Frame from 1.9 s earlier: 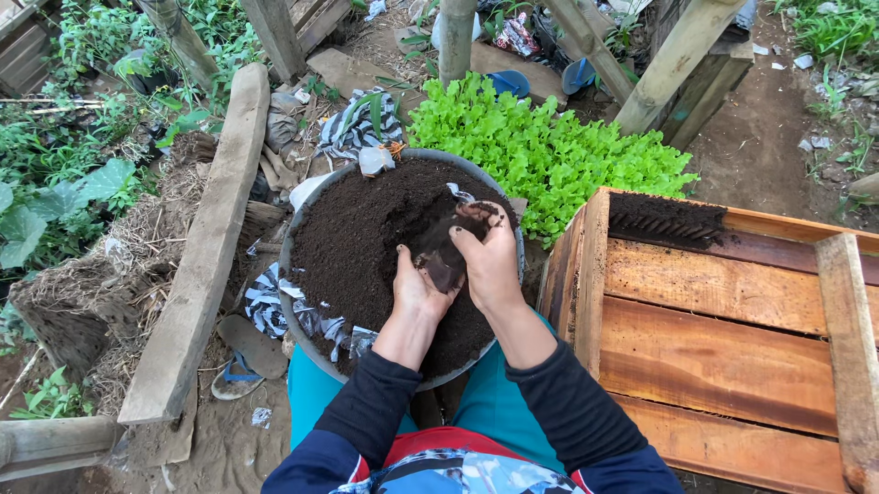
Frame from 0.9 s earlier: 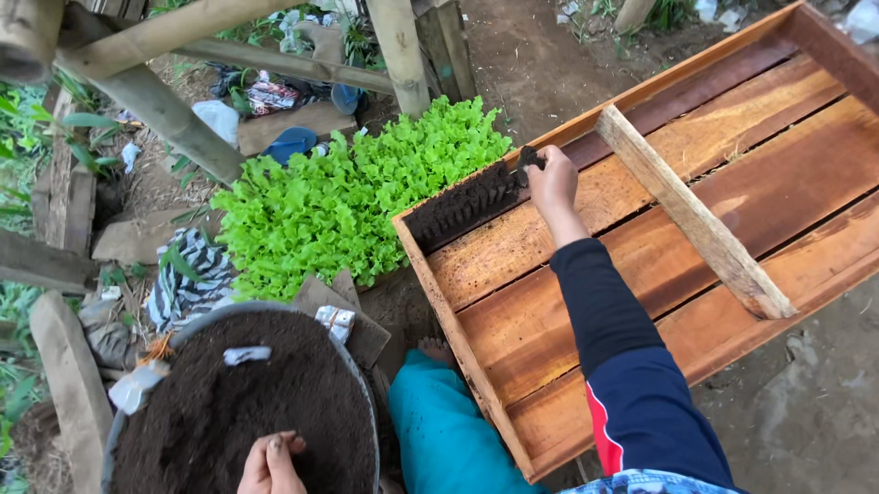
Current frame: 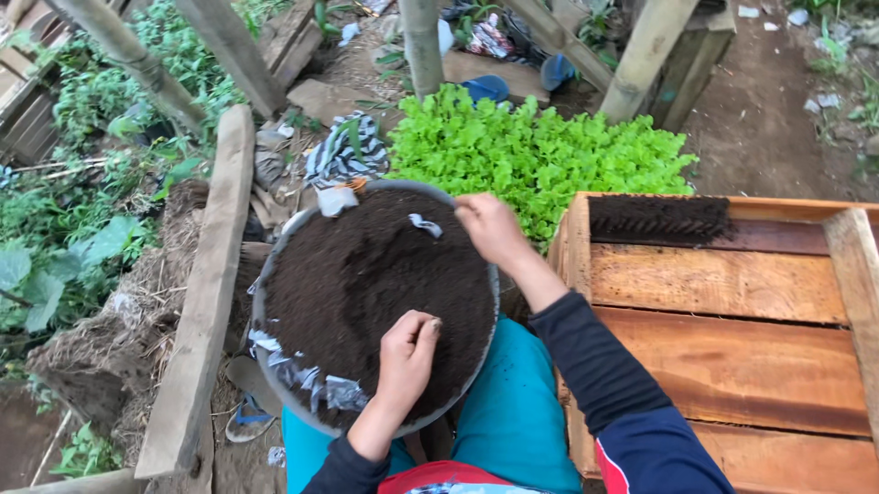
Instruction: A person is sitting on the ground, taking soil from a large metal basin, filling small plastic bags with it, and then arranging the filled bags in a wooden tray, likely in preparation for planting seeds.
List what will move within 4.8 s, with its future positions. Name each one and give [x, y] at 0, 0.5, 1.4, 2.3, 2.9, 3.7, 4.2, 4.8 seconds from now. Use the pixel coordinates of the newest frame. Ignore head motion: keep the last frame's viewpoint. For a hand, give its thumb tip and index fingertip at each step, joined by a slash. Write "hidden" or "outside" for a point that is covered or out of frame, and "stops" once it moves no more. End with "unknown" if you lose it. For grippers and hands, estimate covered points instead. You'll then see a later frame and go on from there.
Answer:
small clear plastic bag: hidden [428, 256] [310, 308] [401, 338] [402, 322] [421, 327] [403, 327] [375, 322]
left hand: [434, 321]/[439, 330] [398, 309]/[410, 298] [300, 324]/[310, 335] [390, 318]/[392, 347] [405, 325]/[401, 334] [413, 338]/[412, 335] [394, 320]/[407, 339] [357, 321]/[366, 307]
right hand: [459, 210]/[453, 201] [447, 242]/[446, 243] [333, 305]/[338, 305] [402, 325]/[402, 338] [415, 323]/[418, 313] [435, 313]/[430, 315] [410, 341]/[409, 330] [406, 301]/[404, 253]

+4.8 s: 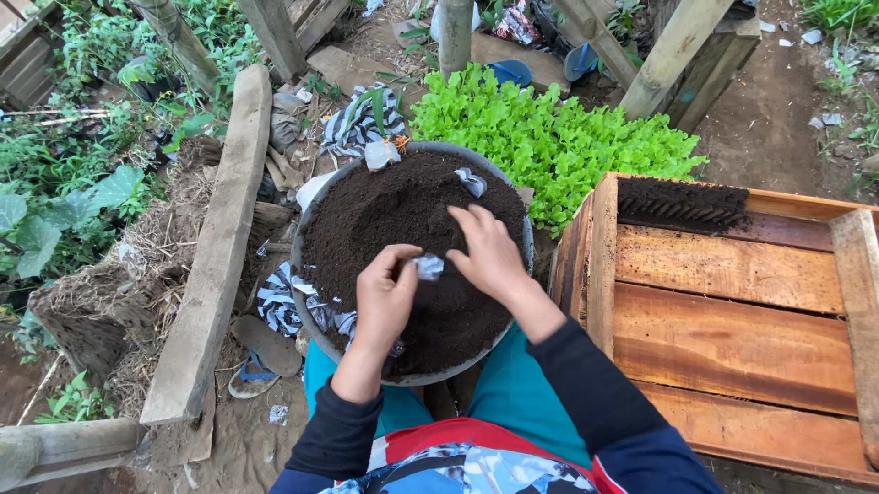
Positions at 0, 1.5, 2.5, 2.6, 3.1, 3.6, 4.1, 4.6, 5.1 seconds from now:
small clear plastic bag: [429, 268] [420, 254] [452, 254] [454, 262] [419, 255] [432, 260] [425, 257] [419, 260] [430, 253]
left hand: [410, 265]/[422, 252] [411, 239]/[414, 215] [452, 254]/[469, 248] [449, 256]/[466, 248] [406, 215]/[422, 233] [394, 237]/[428, 244] [392, 233]/[415, 239] [394, 222]/[412, 248] [380, 227]/[418, 236]
right hand: [451, 255]/[453, 208] [442, 231]/[446, 210] [478, 280]/[463, 274] [471, 280]/[461, 276] [437, 256]/[449, 222] [451, 197]/[462, 184] [428, 260]/[442, 245] [435, 264]/[430, 233] [431, 215]/[436, 192]

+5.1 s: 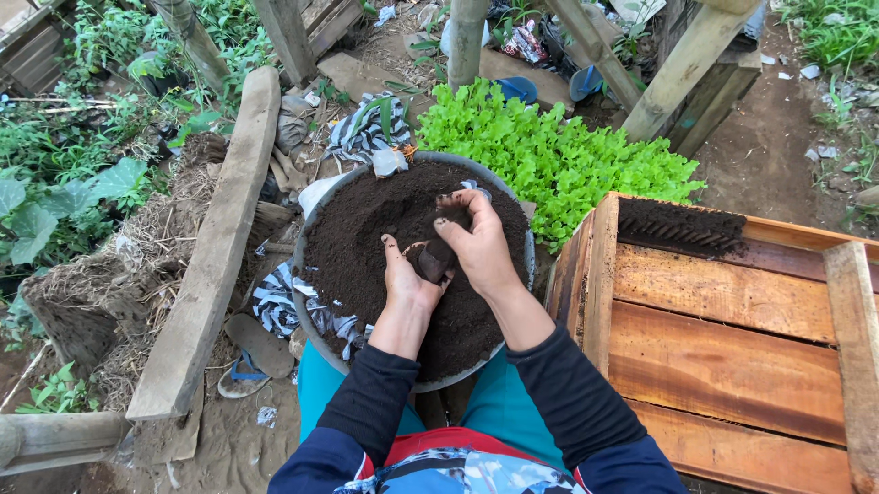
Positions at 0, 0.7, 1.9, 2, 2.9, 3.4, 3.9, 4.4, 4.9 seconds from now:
small clear plastic bag: [434, 261] [671, 220] hidden hidden hidden hidden hidden hidden hidden
small clear plastic bag: hidden hidden hidden hidden [461, 266] [467, 272] [418, 252] [441, 263] [443, 261]
left hand: [386, 232]/[423, 243] [432, 240]/[443, 248] [454, 255]/[435, 273] [461, 255]/[441, 273] [463, 255]/[463, 271] [463, 275]/[465, 268] [395, 240]/[408, 232] [443, 268]/[448, 264] [448, 269]/[458, 268]
right hand: [438, 223]/[444, 201] [674, 220]/[689, 213] [513, 187]/[507, 183] [480, 193]/[472, 185] [468, 267]/[464, 264] [472, 276]/[475, 273] [446, 277]/[434, 251] [457, 201]/[469, 186] [468, 239]/[468, 216]

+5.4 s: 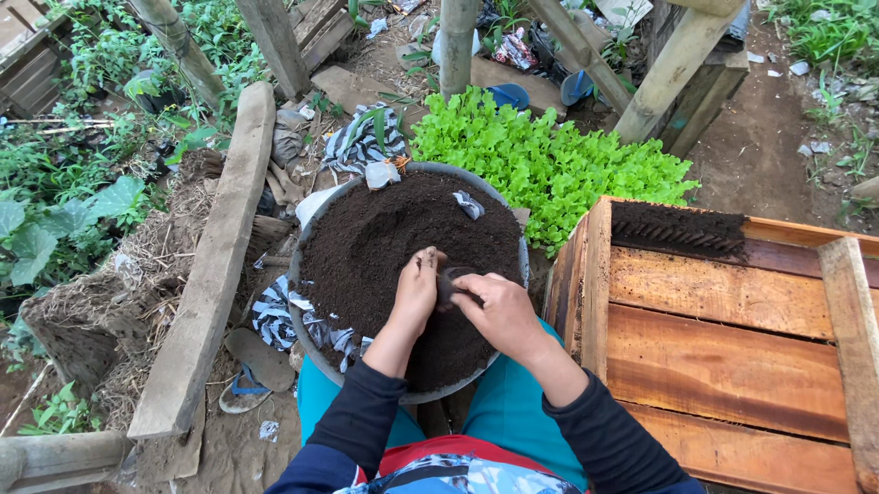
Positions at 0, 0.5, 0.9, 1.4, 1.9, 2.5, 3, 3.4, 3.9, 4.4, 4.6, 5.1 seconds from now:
small clear plastic bag: [448, 287] [425, 275] [437, 278] [446, 264] [747, 223] [742, 239] hidden hidden hidden hidden hidden hidden
small clear plastic bag: hidden hidden hidden hidden hidden hidden hidden [474, 207] [468, 271] [458, 276] [460, 289] [396, 262]
left hand: [425, 250]/[439, 260] [407, 231]/[421, 254] [398, 255]/[435, 259] [401, 249]/[437, 249] [429, 256]/[436, 263] [436, 255]/[438, 259] [443, 260]/[428, 278] [443, 265]/[449, 265] [461, 270]/[461, 286] [453, 280]/[452, 279] [465, 298]/[461, 270] [387, 263]/[391, 247]
right hand: [454, 297]/[450, 288] [435, 280]/[423, 261] [445, 216]/[460, 202] [441, 272]/[454, 251] [742, 225]/[753, 225] [743, 231]/[746, 239] [525, 192]/[524, 190] [480, 205]/[480, 204] [485, 257]/[482, 251] [467, 296]/[466, 268] [474, 285]/[473, 281] [442, 284]/[431, 262]

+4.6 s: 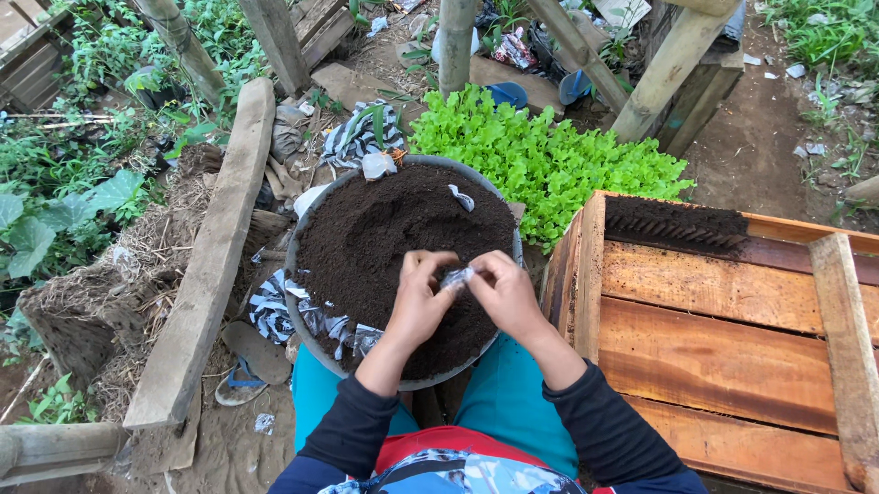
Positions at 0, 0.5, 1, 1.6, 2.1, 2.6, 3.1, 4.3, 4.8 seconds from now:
small clear plastic bag: [456, 279] [393, 251] [432, 261] [439, 265] [441, 282] [427, 272] [445, 273] [759, 243] hidden
left hand: [461, 287]/[457, 260] [384, 251]/[389, 235] [433, 267]/[438, 264] [442, 273]/[447, 278] [427, 251]/[449, 267] [405, 230]/[425, 256] [402, 250]/[439, 256] [413, 253]/[412, 261] [456, 255]/[454, 249]
right hand: [469, 275]/[469, 271] [439, 277]/[428, 255] [445, 203]/[457, 189] [464, 254]/[457, 234] [456, 293]/[445, 268] [441, 273]/[444, 250] [444, 228]/[457, 207] [761, 243]/[769, 241] [724, 197]/[726, 188]

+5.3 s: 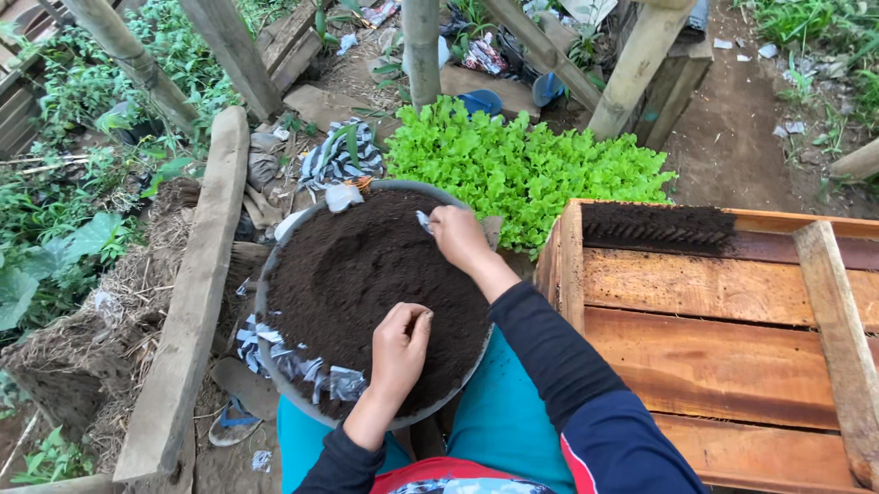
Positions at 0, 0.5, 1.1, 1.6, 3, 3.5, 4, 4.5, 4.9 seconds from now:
small clear plastic bag: hidden [448, 277] [435, 297] [424, 290] [413, 291] [411, 307] [390, 299] [424, 297] [413, 299]
flat shiny plastic bag: hidden [433, 314] [443, 345] [430, 354] [430, 354] [430, 354] [430, 354] [430, 354] hidden
left hand: [426, 313]/[430, 314] [447, 293]/[448, 285] [425, 287]/[438, 291] [415, 295]/[420, 287] [421, 296]/[432, 296] [394, 274]/[417, 284] [372, 258]/[381, 276] [386, 278]/[421, 275] [380, 273]/[408, 271]
right hand: [432, 225]/[430, 224] [468, 266]/[465, 268] [448, 297]/[443, 297] [442, 285]/[440, 279] [428, 273]/[425, 253] [415, 326]/[407, 298] [418, 316]/[403, 296] [420, 241]/[435, 225] [415, 293]/[429, 270]

